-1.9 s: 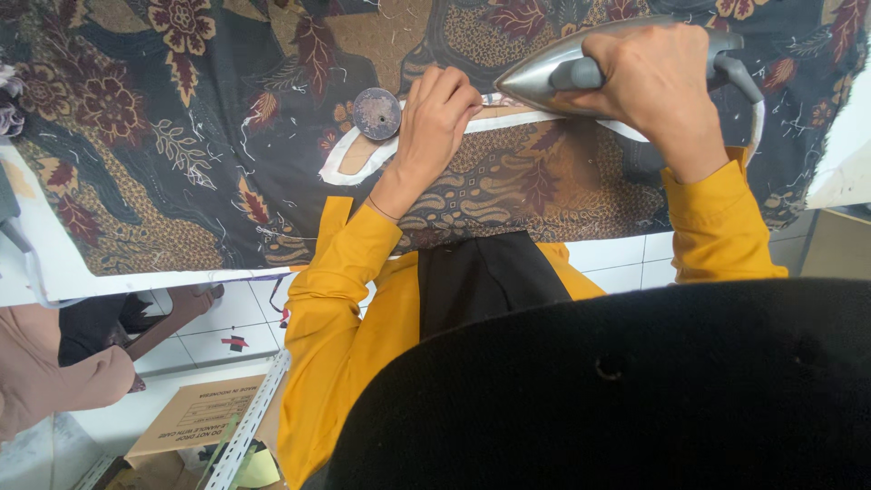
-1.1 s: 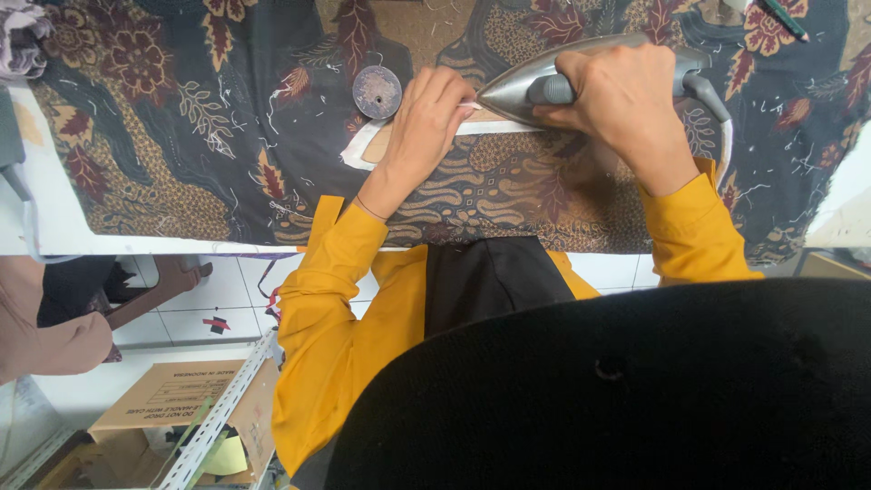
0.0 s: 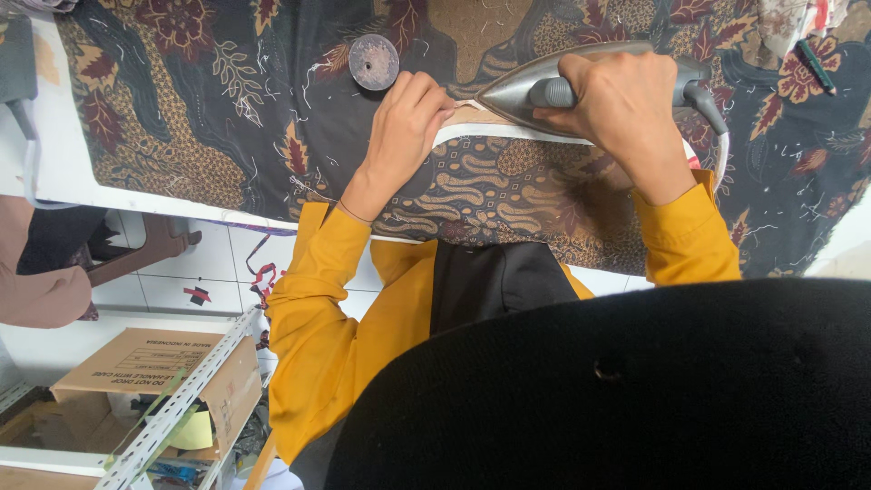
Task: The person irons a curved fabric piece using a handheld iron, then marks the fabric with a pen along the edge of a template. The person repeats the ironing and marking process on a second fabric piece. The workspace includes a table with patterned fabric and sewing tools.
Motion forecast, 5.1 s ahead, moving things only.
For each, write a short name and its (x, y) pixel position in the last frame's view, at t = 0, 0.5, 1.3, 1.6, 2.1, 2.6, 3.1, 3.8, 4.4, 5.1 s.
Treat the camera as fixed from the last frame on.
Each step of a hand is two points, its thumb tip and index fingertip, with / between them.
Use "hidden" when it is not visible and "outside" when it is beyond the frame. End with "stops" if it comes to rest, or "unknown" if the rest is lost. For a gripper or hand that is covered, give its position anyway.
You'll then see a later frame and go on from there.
grey handheld iron: (588, 90) (551, 71) (529, 51) (525, 47) (497, 41) (491, 39) (472, 45) (441, 76) (435, 136) (695, 119)
curved brown cardboard template: (506, 120) (508, 119) (514, 111) (517, 107) (512, 105) (517, 105) (512, 103) (530, 125) (546, 145) (546, 145)
curved white floral fabric strip: (509, 132) (509, 127) (514, 122) (518, 120) (514, 118) (520, 118) (515, 115) (541, 157) stops
left hand: (450, 112)/(447, 104) (434, 119)/(429, 93) (422, 118)/(415, 102) (410, 120)/(404, 110) (407, 128)/(400, 117) (398, 137)/(395, 131) (405, 153)/(392, 143) (356, 160)/(350, 164) (321, 203)/(323, 185) (346, 195)/(331, 172)
right hand: (541, 110)/(576, 88) (511, 99)/(542, 72) (496, 91)/(518, 55) (491, 88)/(516, 54) (475, 89)/(484, 47) (470, 86)/(481, 46) (459, 101)/(466, 52) (430, 138)/(431, 93) (398, 189)/(401, 163) unknown

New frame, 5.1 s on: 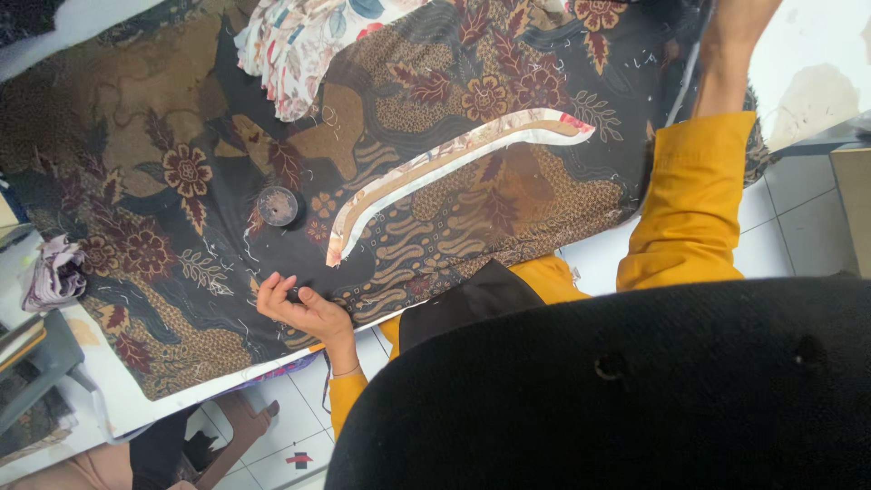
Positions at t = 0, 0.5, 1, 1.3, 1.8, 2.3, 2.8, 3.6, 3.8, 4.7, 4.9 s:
grey handheld iron: (520, 75) outside outside hidden hidden hidden hidden hidden hidden hidden hidden
dark green pen: outside outside (598, 30) (666, 97) (624, 151) (613, 155) (613, 152) stops
left hand: (304, 289)/(293, 280) (350, 256)/(328, 254) (505, 186)/(506, 172) (551, 129)/(558, 110) (566, 138)/(575, 128) (569, 137)/(577, 127) (570, 135)/(576, 128) stops

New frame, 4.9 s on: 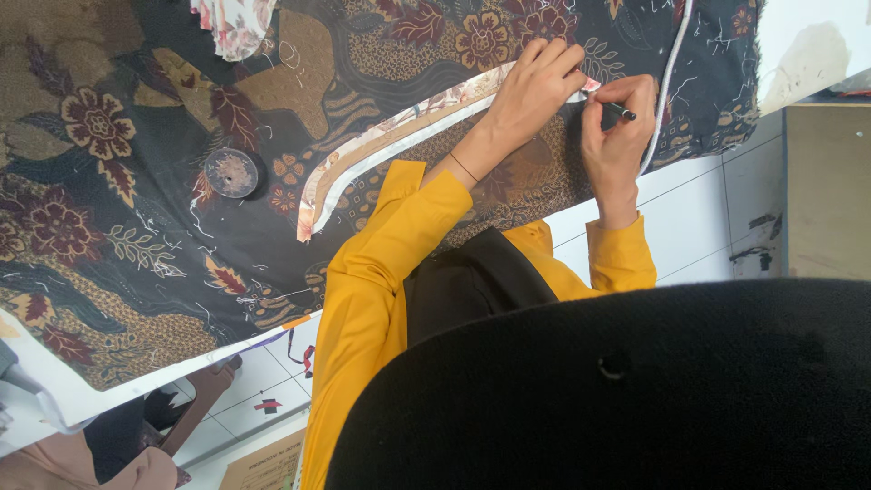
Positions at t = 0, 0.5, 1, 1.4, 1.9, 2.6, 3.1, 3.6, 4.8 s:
dark green pen: (614, 108) (592, 96) (611, 88) (614, 86) (609, 87) (555, 80) (575, 71) (493, 101) (508, 91)
left hand: (573, 86)/(582, 76) (559, 72)/(560, 69) (561, 70)/(559, 66) (563, 71)/(560, 67) (543, 64)/(542, 61) (506, 71)/(510, 71) (506, 71)/(509, 69) (453, 93)/(455, 93) (409, 112)/(414, 107)
right hand: (595, 98)/(606, 99) (579, 90)/(587, 89) (581, 83)/(592, 83) (586, 81)/(594, 80) (589, 84)/(598, 82) (542, 77)/(550, 74) (549, 72)/(556, 70) (491, 96)/(494, 92) (489, 93)/(491, 90)

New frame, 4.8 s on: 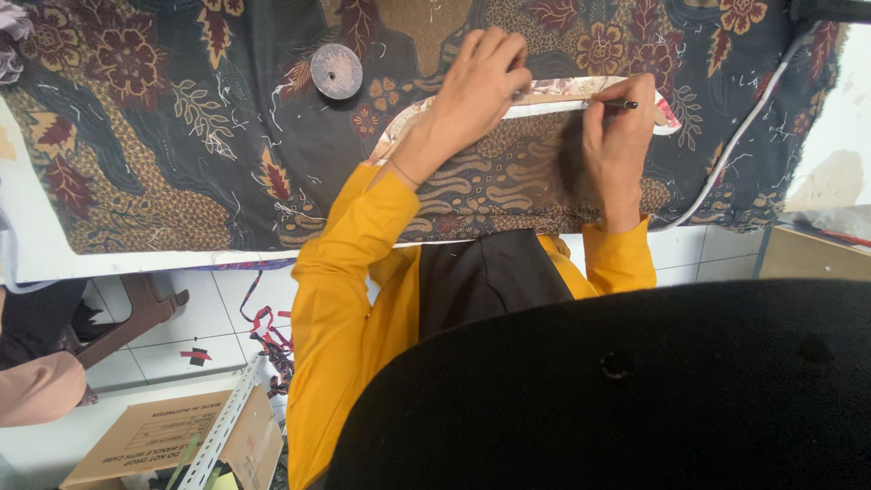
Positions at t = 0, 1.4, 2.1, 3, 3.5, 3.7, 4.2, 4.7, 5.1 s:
dark green pen: (615, 103) (490, 109) (465, 112) (430, 143) (435, 148) (428, 157) (419, 162) stops
left hand: (513, 91)/(521, 87) (413, 125)/(421, 114) (400, 128)/(402, 118) (383, 154)/(390, 129) stops
right hand: (595, 100)/(602, 96) (487, 111)/(489, 99) (447, 115)/(450, 106) (412, 142)/(410, 133) (410, 151)/(415, 146) (409, 154)/(416, 150) (399, 162)/(407, 156) stops

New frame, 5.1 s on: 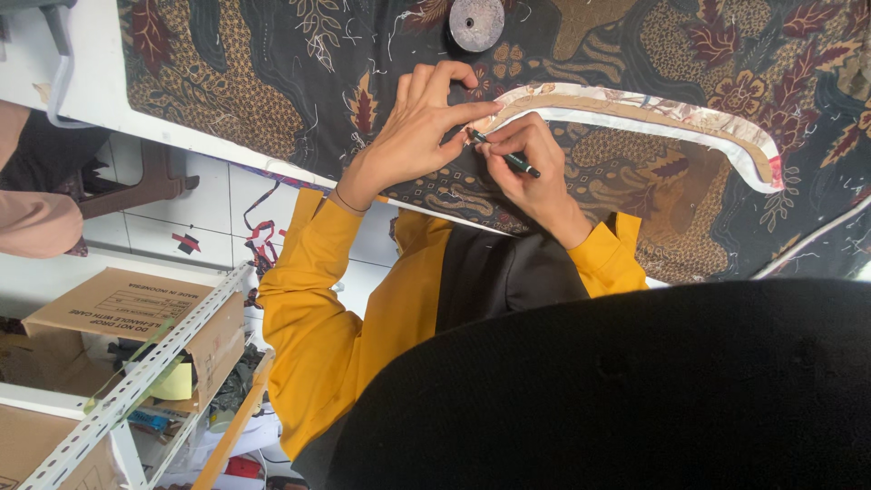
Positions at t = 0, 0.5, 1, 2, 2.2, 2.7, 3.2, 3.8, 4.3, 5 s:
dark green pen: (508, 155) (513, 156) (519, 155) (538, 143) (543, 136) (564, 126) (628, 129) (662, 148) (769, 173) (833, 198)
left hand: (467, 133)/(495, 109) (467, 136)/(496, 109) (473, 129)/(496, 109) (480, 129)/(495, 111) (480, 128)/(495, 110) (480, 129)/(496, 110) (477, 139)/(492, 120) (473, 149)/(491, 129) (471, 151)/(487, 130) (636, 172)/(648, 161)
right hand: (486, 149)/(503, 146) (489, 149)/(505, 147) (496, 149)/(512, 147) (512, 137)/(525, 135) (514, 133)/(528, 130) (533, 121)/(545, 121) (600, 122)/(615, 123) (630, 137)/(645, 138) (741, 156)/(753, 162) (786, 190)/(848, 199)

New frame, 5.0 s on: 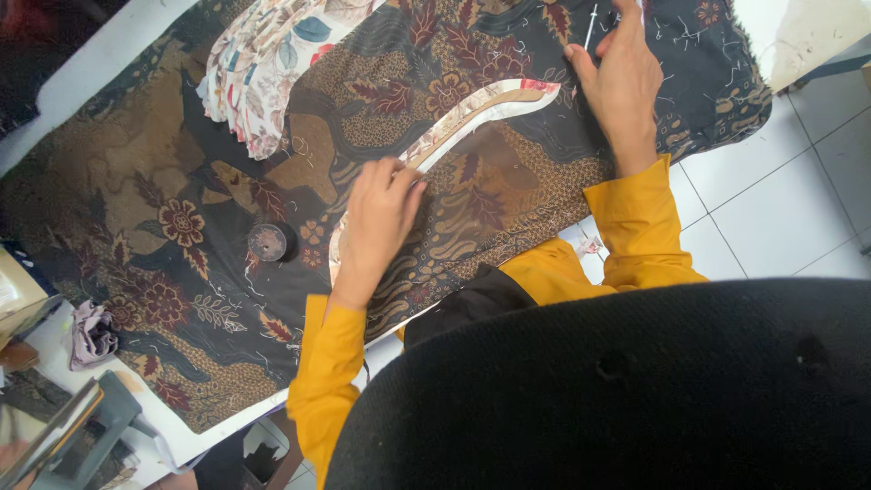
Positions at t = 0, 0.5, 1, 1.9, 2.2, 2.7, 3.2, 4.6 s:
dark green pen: (591, 30) (575, 38) (575, 38) (575, 38) (575, 38) (575, 38) (575, 38) hidden
curved brown cardboard template: (429, 150) (411, 161) (372, 103) (70, 304) (187, 246) (310, 183) (375, 221) (355, 270)
curved white floral fabric strip: (434, 157) (419, 168) (423, 129) (423, 131) (420, 116) (395, 141) stops
left hand: (421, 188)/(415, 177) (536, 94)/(537, 83) (319, 101)/(308, 98) (159, 335)/(142, 346) (273, 218)/(256, 219) (439, 242)/(426, 246) (379, 266)/(323, 287) (289, 386)/(299, 384)
right hand: (572, 55)/(611, 12) (553, 85)/(590, 45) (556, 83)/(582, 53) (540, 65)/(540, 55) (522, 64)/(532, 44) (421, 132)/(401, 127) (401, 242)/(367, 218) (326, 286)/(321, 276)

